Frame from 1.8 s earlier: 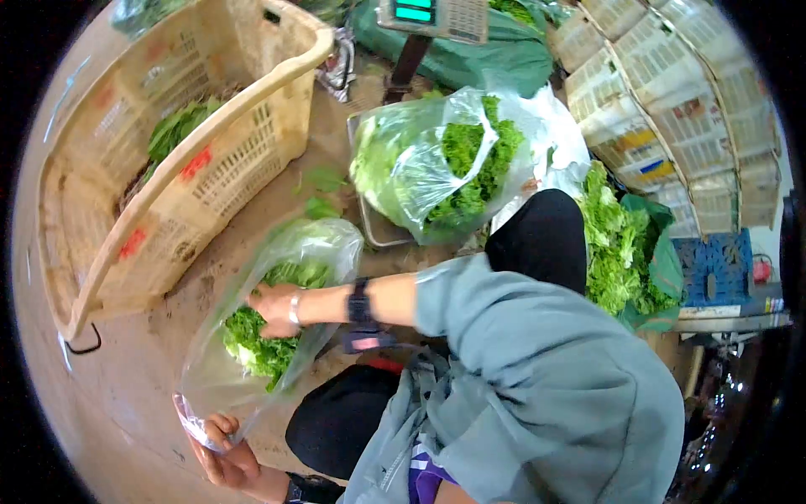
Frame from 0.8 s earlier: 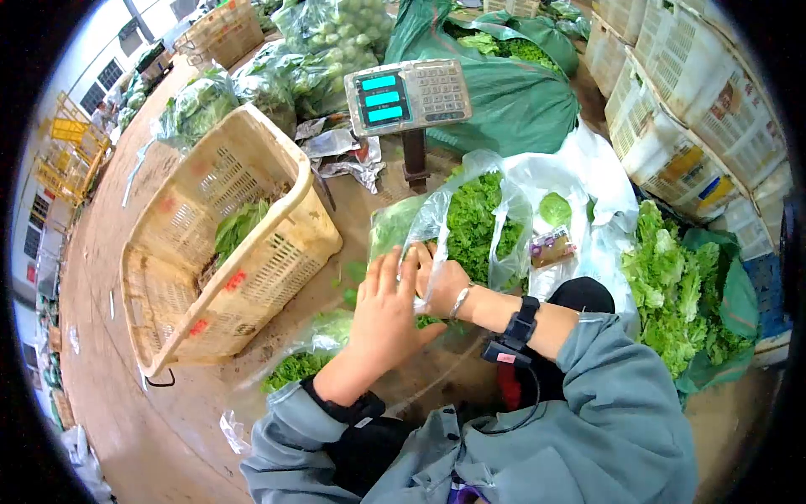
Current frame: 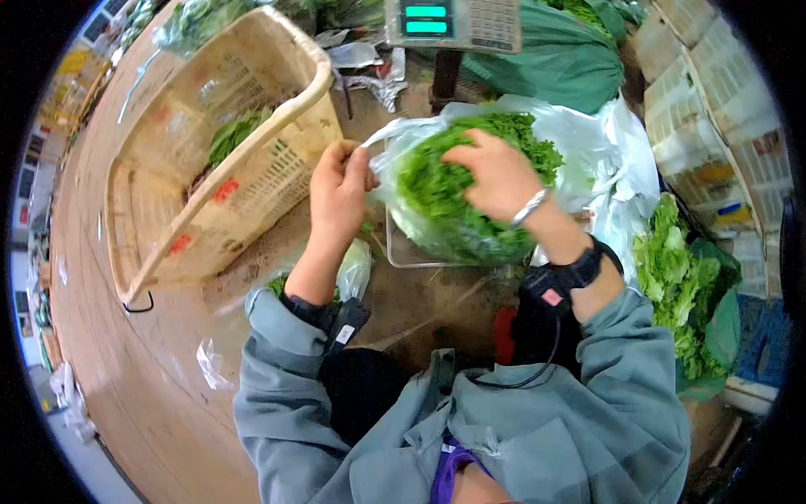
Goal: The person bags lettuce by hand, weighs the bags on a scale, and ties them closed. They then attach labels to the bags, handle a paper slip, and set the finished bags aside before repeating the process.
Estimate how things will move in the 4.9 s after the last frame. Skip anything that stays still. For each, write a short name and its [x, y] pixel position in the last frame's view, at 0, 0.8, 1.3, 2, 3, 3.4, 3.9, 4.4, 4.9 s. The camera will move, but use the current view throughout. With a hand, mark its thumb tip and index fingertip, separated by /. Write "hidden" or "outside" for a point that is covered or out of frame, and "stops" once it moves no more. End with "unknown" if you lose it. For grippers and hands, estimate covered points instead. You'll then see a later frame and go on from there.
large clear bag of lettuce: [460, 186] [486, 181] [476, 187] [472, 192] [439, 215] [435, 202] [444, 177] [461, 170] [477, 166]
left hand: [363, 145]/[367, 152] [382, 181]/[399, 163] [525, 273]/[532, 256] [427, 219]/[450, 191] [388, 243]/[409, 223] [384, 225]/[405, 210] [425, 224]/[420, 211] [408, 166]/[395, 121] [401, 123]/[410, 136]
right hand: [473, 181]/[451, 154] [490, 160]/[481, 135] [505, 170]/[514, 135] [513, 157]/[517, 121] [388, 164]/[389, 157] [423, 146]/[421, 129] [434, 131]/[414, 118] [425, 127]/[420, 113] [382, 191]/[420, 133]

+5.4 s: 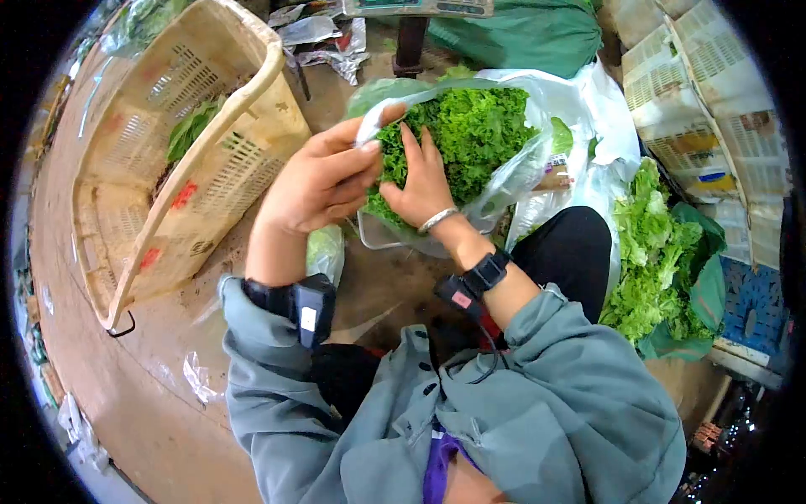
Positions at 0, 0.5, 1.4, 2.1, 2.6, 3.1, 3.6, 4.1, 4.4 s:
large clear bag of lettuce: [453, 154] [430, 164] [444, 161] [445, 146] [438, 147] [430, 149] stops
small clear bag of lettuce: [317, 249] [317, 249] [317, 249] [317, 249] [317, 249] [221, 330] [258, 315] [286, 283] [283, 283]
large head of lettuce: hidden hidden [460, 190] [605, 120] [408, 160] [339, 290] [312, 253] [316, 252] [301, 261]
left hand: [374, 141]/[397, 112] [354, 134]/[350, 126] [351, 149]/[362, 153] [334, 171]/[331, 176] [150, 331]/[121, 305] [189, 370]/[194, 357] [227, 405]/[215, 362] [197, 389]/[184, 357] [185, 381]/[177, 354]
right hand: [383, 180]/[407, 121] [393, 190]/[371, 157] [443, 199]/[415, 167] [650, 156]/[634, 143] [436, 184]/[423, 167] [282, 288]/[281, 290] [262, 235]/[266, 240] [333, 319]/[336, 303] [340, 270]/[337, 266]

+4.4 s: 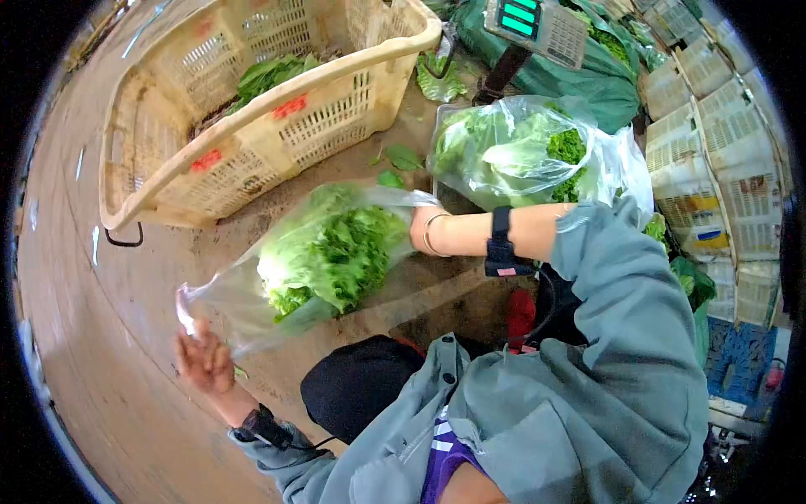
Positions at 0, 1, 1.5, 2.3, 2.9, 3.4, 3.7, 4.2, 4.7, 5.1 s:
large clear bag of lettuce: [516, 154] [516, 154] [529, 162] [534, 154] [532, 163] [523, 158] [555, 137] [550, 138] [535, 150] [561, 144]
small clear bag of lettuce: [321, 258] [335, 216] [359, 184] stops
large head of lettuce: [327, 249] [340, 211] [324, 185] stops
bunch of loose lettuce leaves: hidden hidden [523, 182] [501, 160] [500, 180] [482, 141] [502, 142] [459, 171] [564, 153] [677, 229]
left hand: [202, 324]/[196, 290] [177, 286]/[173, 259] [544, 221]/[481, 100] [596, 104]/[590, 117] [557, 74]/[550, 97] [567, 47]/[541, 62] [574, 65]/[552, 81] [574, 91]/[553, 103] [560, 77]/[541, 92] [606, 116]/[589, 112]
right hand: [418, 244]/[413, 241] [475, 171]/[462, 163] [520, 179]/[510, 138] [516, 195]/[503, 184] [507, 188]/[498, 172] [486, 184]/[475, 173] [490, 152]/[480, 149] [435, 150]/[441, 145] [587, 158]/[576, 145] [725, 229]/[720, 221]

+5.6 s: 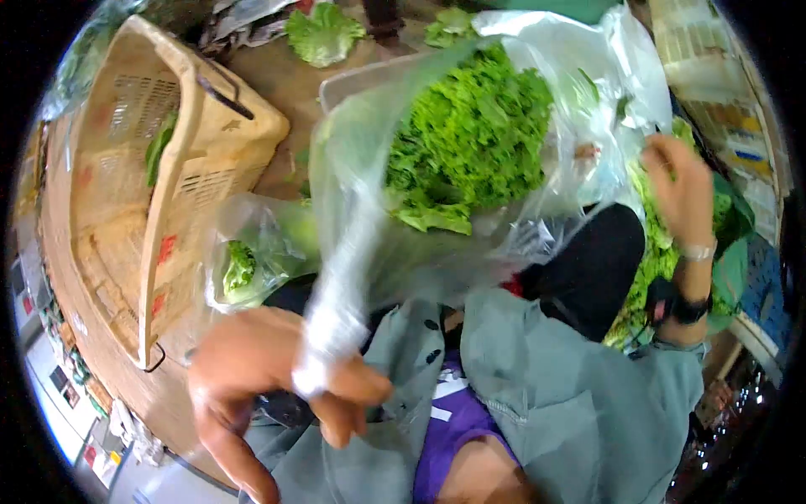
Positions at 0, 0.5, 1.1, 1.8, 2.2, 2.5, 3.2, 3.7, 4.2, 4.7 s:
large clear bag of lettuce: [441, 157] [362, 171] [436, 173] [436, 173] [436, 173] [447, 161] [437, 153] [414, 159] [464, 226] [445, 196]
broad lettuce leaf: [322, 34] [311, 29] [332, 89] [566, 221] stops
long lettuce leaf with white stem: hidden hidden hidden hidden [423, 243] [612, 196] [743, 216] hidden hidden hidden
left hand: [289, 498]/[398, 417] [303, 411]/[317, 334] [268, 346]/[265, 265] [313, 208]/[313, 183] [287, 249]/[272, 204] [450, 351]/[461, 246] [250, 326]/[265, 267] [195, 336]/[204, 278] [541, 191]/[537, 161] [481, 83]/[481, 118]
right hand: [619, 189]/[618, 168] [319, 64]/[323, 54] [356, 44]/[351, 6] [452, 255]/[457, 244] [455, 246]/[454, 239] [734, 195]/[723, 165] [773, 242]/[774, 245] [512, 230]/[541, 173] [573, 294]/[586, 272] [583, 177]/[585, 162]

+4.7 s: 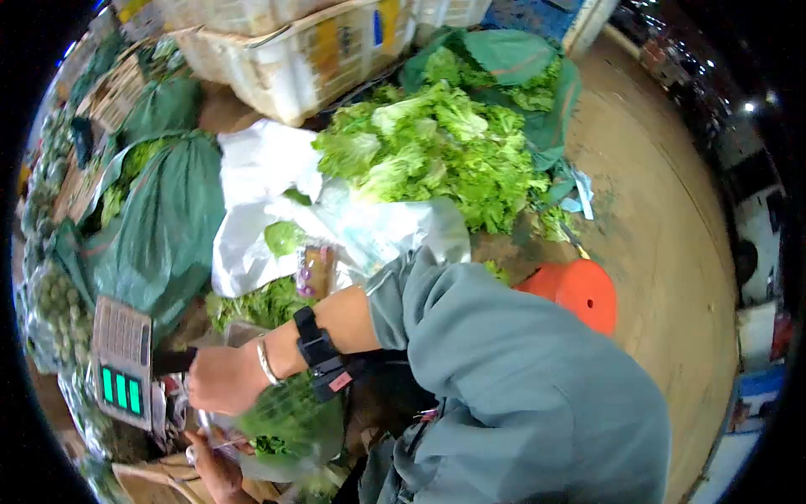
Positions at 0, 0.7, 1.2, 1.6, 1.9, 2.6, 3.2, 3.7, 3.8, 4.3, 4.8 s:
large clear bag of lettuce: [287, 422] [286, 430] [280, 416] [281, 422] [278, 400] [266, 388] [269, 408] [276, 406] [275, 407] [273, 416] [241, 439]
left hand: [182, 435]/[204, 429] [225, 450]/[216, 438] [245, 463]/[254, 470] [192, 448]/[204, 443] [234, 430]/[234, 425] [244, 423]/[250, 420] [232, 423]/[225, 424] [244, 427]/[241, 427] [243, 427]/[242, 426] [246, 438]/[258, 455] [237, 470]/[229, 455]
right hand: [214, 414]/[213, 402] [207, 442]/[204, 441] [206, 345]/[211, 349] [238, 449]/[238, 445] [203, 417]/[209, 425] [261, 433]/[264, 421] [244, 417]/[233, 420] [242, 422]/[239, 424] [242, 418]/[239, 419] [245, 385]/[246, 382] [302, 213]/[316, 209]

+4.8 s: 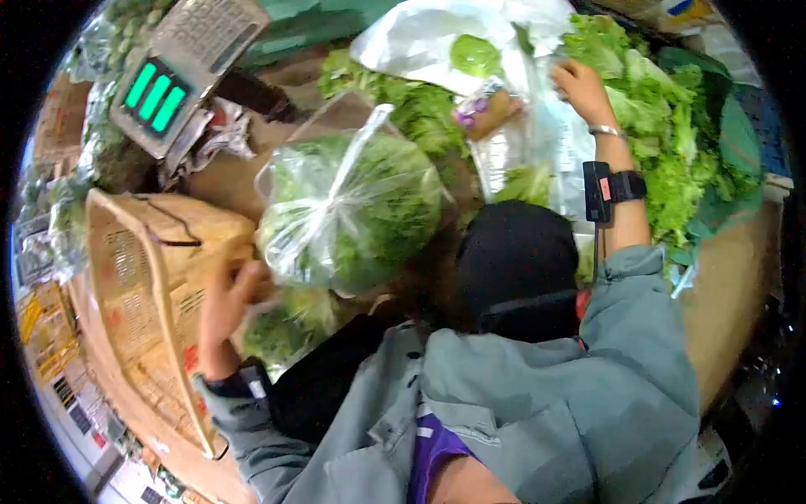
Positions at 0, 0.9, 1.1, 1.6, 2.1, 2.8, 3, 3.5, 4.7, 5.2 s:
small clear bag of lettuce: [287, 328] [287, 328] [287, 328] [287, 328] [287, 328] [287, 328] [287, 328] [287, 328] [264, 339] [302, 391]
white and blue label slip: hidden [486, 84] [335, 150] [329, 172] [331, 222] [150, 224] [170, 217] [112, 295] [314, 451] hidden
small white sticker label: hidden hidden hidden hidden hidden [413, 169] [379, 202] [360, 238] hidden hidden
left hand: [252, 261]/[253, 235] [417, 241]/[384, 144] [354, 225]/[350, 177] [351, 221]/[343, 186] [357, 243]/[349, 197] [159, 226]/[166, 209] [184, 214]/[198, 193] [111, 259]/[116, 235] [282, 424]/[260, 418] [267, 442]/[233, 428]
right hand: [545, 68]/[549, 76] [538, 55]/[539, 74] [386, 134]/[403, 136] [370, 140]/outside [351, 229]/[323, 181] [425, 177]/[427, 176] [399, 225]/[397, 215] [388, 271]/[369, 227] [303, 386]/[261, 366] [260, 480]/[250, 483]

